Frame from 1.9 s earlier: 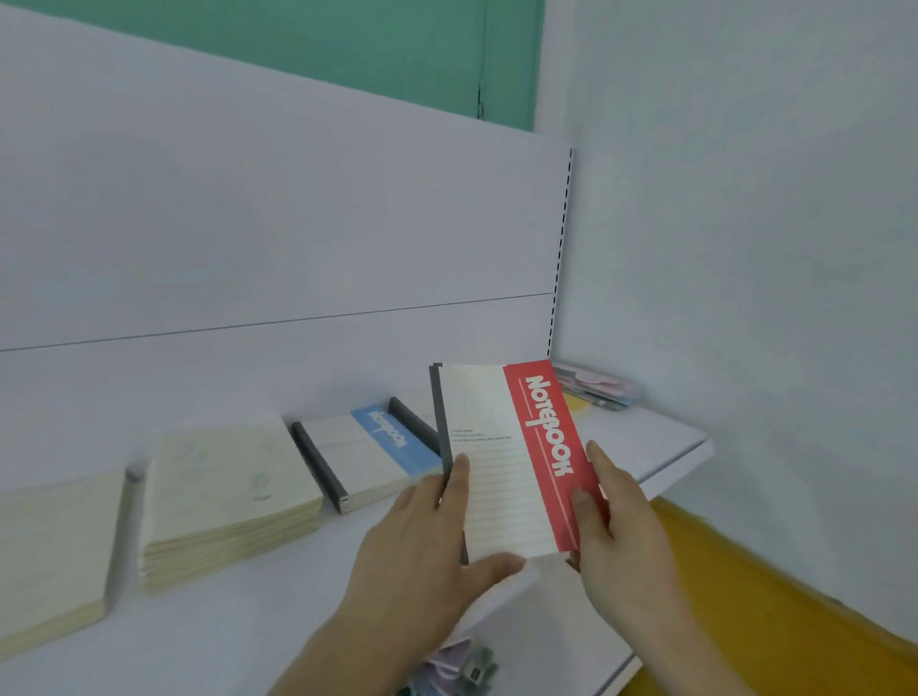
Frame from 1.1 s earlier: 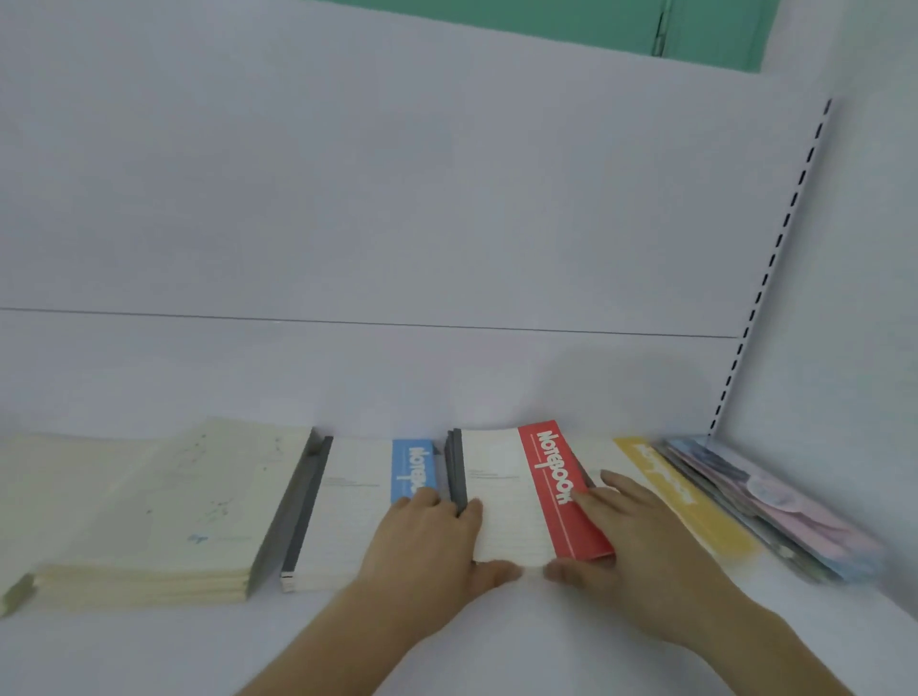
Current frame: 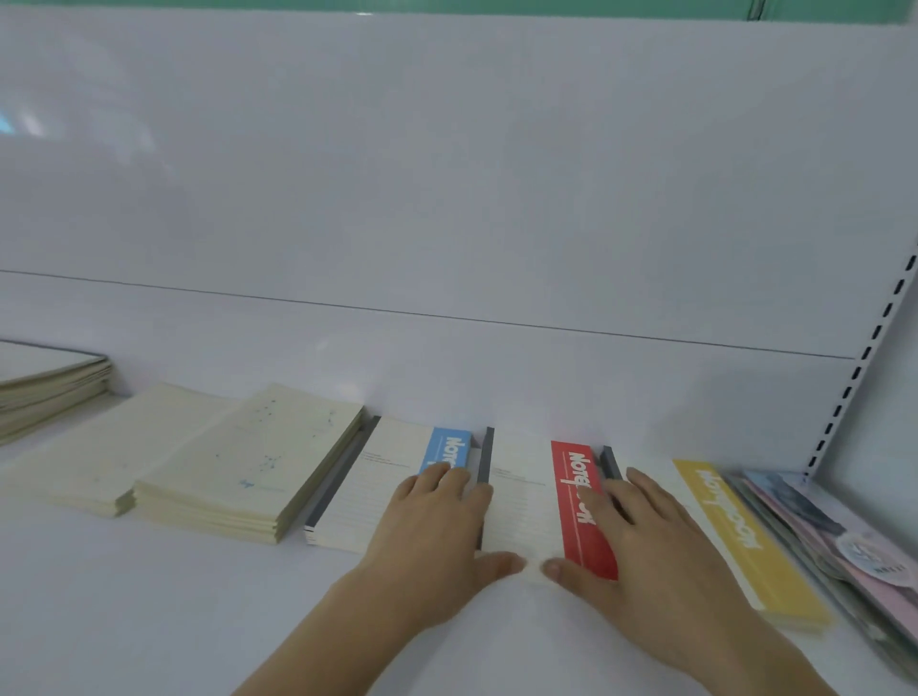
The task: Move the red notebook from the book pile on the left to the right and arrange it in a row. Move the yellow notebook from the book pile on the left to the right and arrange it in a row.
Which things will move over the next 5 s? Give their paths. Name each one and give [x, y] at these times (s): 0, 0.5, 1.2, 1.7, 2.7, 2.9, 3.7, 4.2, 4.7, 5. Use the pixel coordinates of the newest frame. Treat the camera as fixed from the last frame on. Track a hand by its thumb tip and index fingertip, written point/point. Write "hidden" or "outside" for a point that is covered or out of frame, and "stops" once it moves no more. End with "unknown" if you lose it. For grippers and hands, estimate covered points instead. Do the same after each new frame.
yellow-striped notebooks: [36, 362] [36, 362] [36, 362] outside outside outside outside outside [43, 501] [223, 648]
left hand: [522, 547]/[487, 481] [341, 528]/[329, 478] outside outside outside outside outside outside outside outside/[2, 521]
right hand: [545, 557]/[571, 471] [370, 575]/[426, 529] outside outside outside outside outside outside outside outside

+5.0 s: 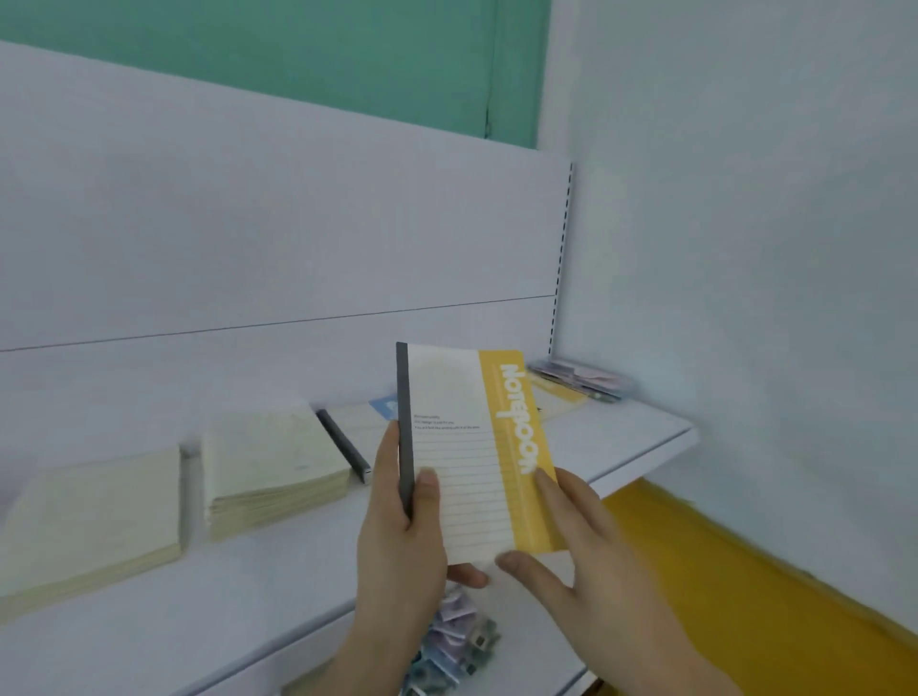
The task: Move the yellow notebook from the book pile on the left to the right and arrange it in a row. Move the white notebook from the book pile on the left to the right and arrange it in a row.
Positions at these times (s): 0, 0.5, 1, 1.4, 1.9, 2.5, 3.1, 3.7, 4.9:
yellow-striped notebooks: [473, 452] [584, 381] [547, 376] [533, 389] [532, 392] [522, 381] stops
left hand: [427, 467]/[409, 406] [591, 416]/[548, 360] [570, 402]/[526, 370] [559, 407]/[526, 407] [560, 410]/[528, 405] [546, 382]/[510, 351] [404, 474]/[335, 474] outside outside
right hand: [507, 555]/[537, 449] [613, 426]/[621, 377] [583, 394]/[577, 380] [580, 393]/[560, 389] [575, 404]/[570, 394] [558, 394]/[543, 387] [433, 479]/[390, 444] outside outside

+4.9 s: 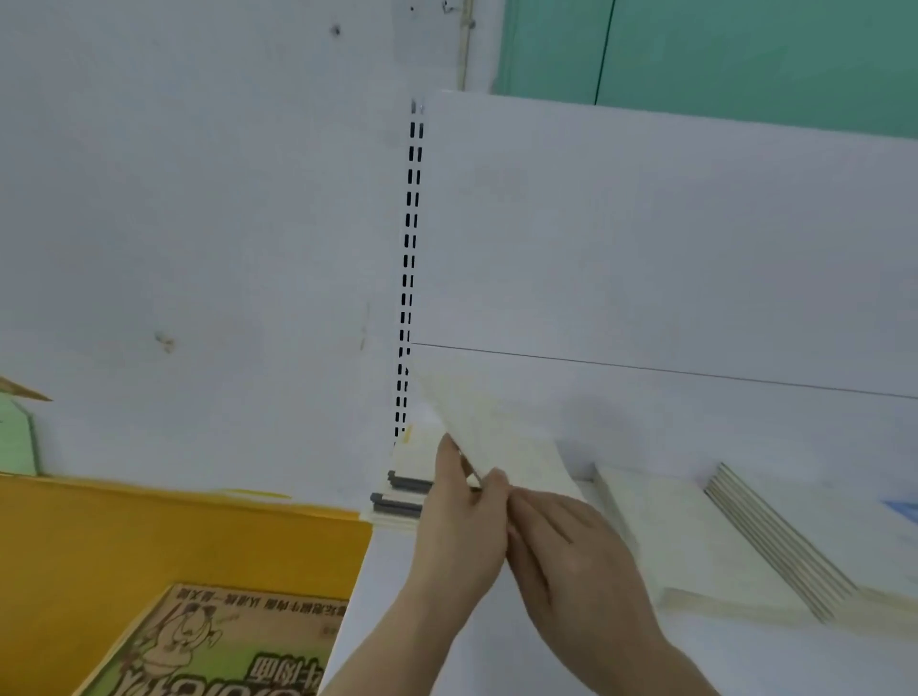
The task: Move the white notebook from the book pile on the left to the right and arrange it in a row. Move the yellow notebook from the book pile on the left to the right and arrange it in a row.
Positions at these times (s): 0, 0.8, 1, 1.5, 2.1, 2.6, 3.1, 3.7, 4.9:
plain white notebooks: [480, 431] [423, 452] [459, 453] [587, 478] [704, 516] [705, 533] [703, 527] [725, 536] [725, 536]
left hand: [493, 463]/[486, 430] [372, 460]/[376, 415] [423, 457]/[424, 417] [554, 481]/[556, 438] [670, 504]/[635, 478] [711, 526]/[641, 503] [716, 600]/[658, 509] [578, 493]/[536, 471] [396, 469]/[376, 407]
right hand: [508, 519]/[495, 496] [606, 428]/[616, 462] [527, 491]/[529, 461] [633, 574]/[652, 500] [774, 554]/[770, 495] [768, 606]/[748, 545] [761, 618]/[756, 564] [635, 501]/[606, 458] [529, 496]/[530, 486]

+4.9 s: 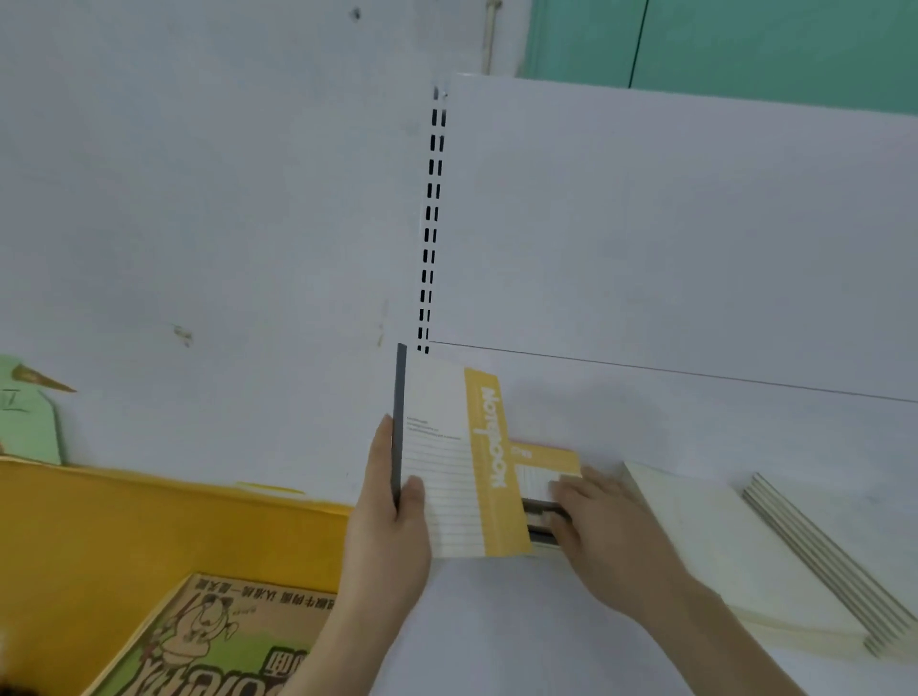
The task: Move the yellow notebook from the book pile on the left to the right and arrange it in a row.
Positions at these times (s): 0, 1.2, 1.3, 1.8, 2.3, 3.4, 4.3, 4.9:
yellow-striped notebooks: [456, 459] [654, 542] [715, 563] outside outside outside outside outside
left hand: [412, 475]/[391, 409] [586, 559]/[587, 484] [665, 583]/[661, 497] outside outside outside outside outside
right hand: [550, 505]/[550, 493] [699, 630]/[745, 546] [778, 675]/[816, 574] unknown

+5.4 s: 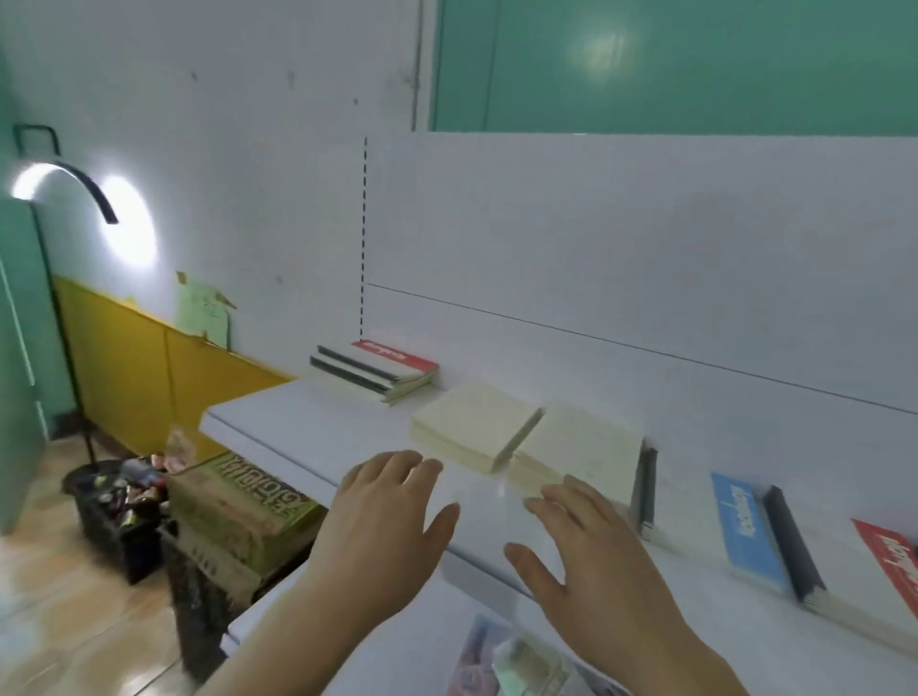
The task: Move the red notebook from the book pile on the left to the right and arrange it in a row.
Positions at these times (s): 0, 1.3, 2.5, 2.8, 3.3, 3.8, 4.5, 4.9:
red-striped notebooks: [377, 360] [351, 344] [292, 320] [310, 309] [312, 320] [384, 358] [759, 536] [863, 543]
left hand: [460, 491]/[448, 445] [329, 354]/[335, 346] [255, 309]/[262, 288] [280, 318]/[289, 298] [287, 320]/[291, 295] [364, 363]/[367, 320] [691, 501]/[705, 449] [823, 604]/[818, 509]
right hand: [514, 539]/[517, 492] [359, 356]/[372, 374] [372, 326]/[376, 345] [279, 342]/[300, 338] [308, 353]/[335, 325] [372, 411]/[396, 364] [747, 638]/[856, 656] [886, 640]/outside

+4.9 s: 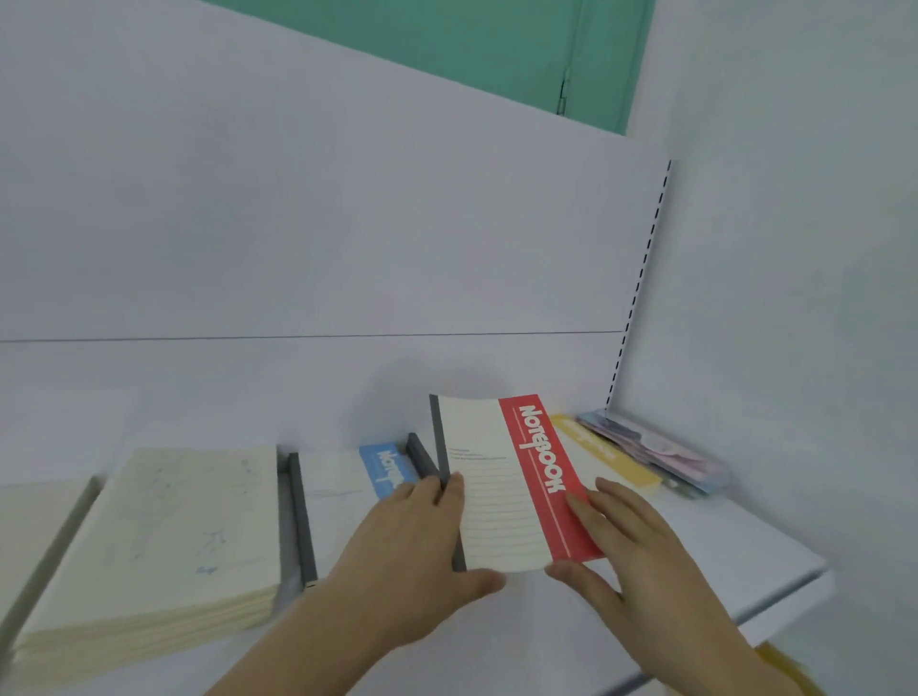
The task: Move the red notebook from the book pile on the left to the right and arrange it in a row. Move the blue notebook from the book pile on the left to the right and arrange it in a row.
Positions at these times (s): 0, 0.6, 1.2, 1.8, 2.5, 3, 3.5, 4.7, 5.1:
left hand: [507, 564]/[472, 463] [499, 517]/[463, 515] [495, 522]/[459, 500] [417, 540]/[378, 522] unknown
right hand: [548, 564]/[570, 513] [561, 505]/[520, 468] [543, 517]/[521, 479] [479, 560]/[466, 528] unknown

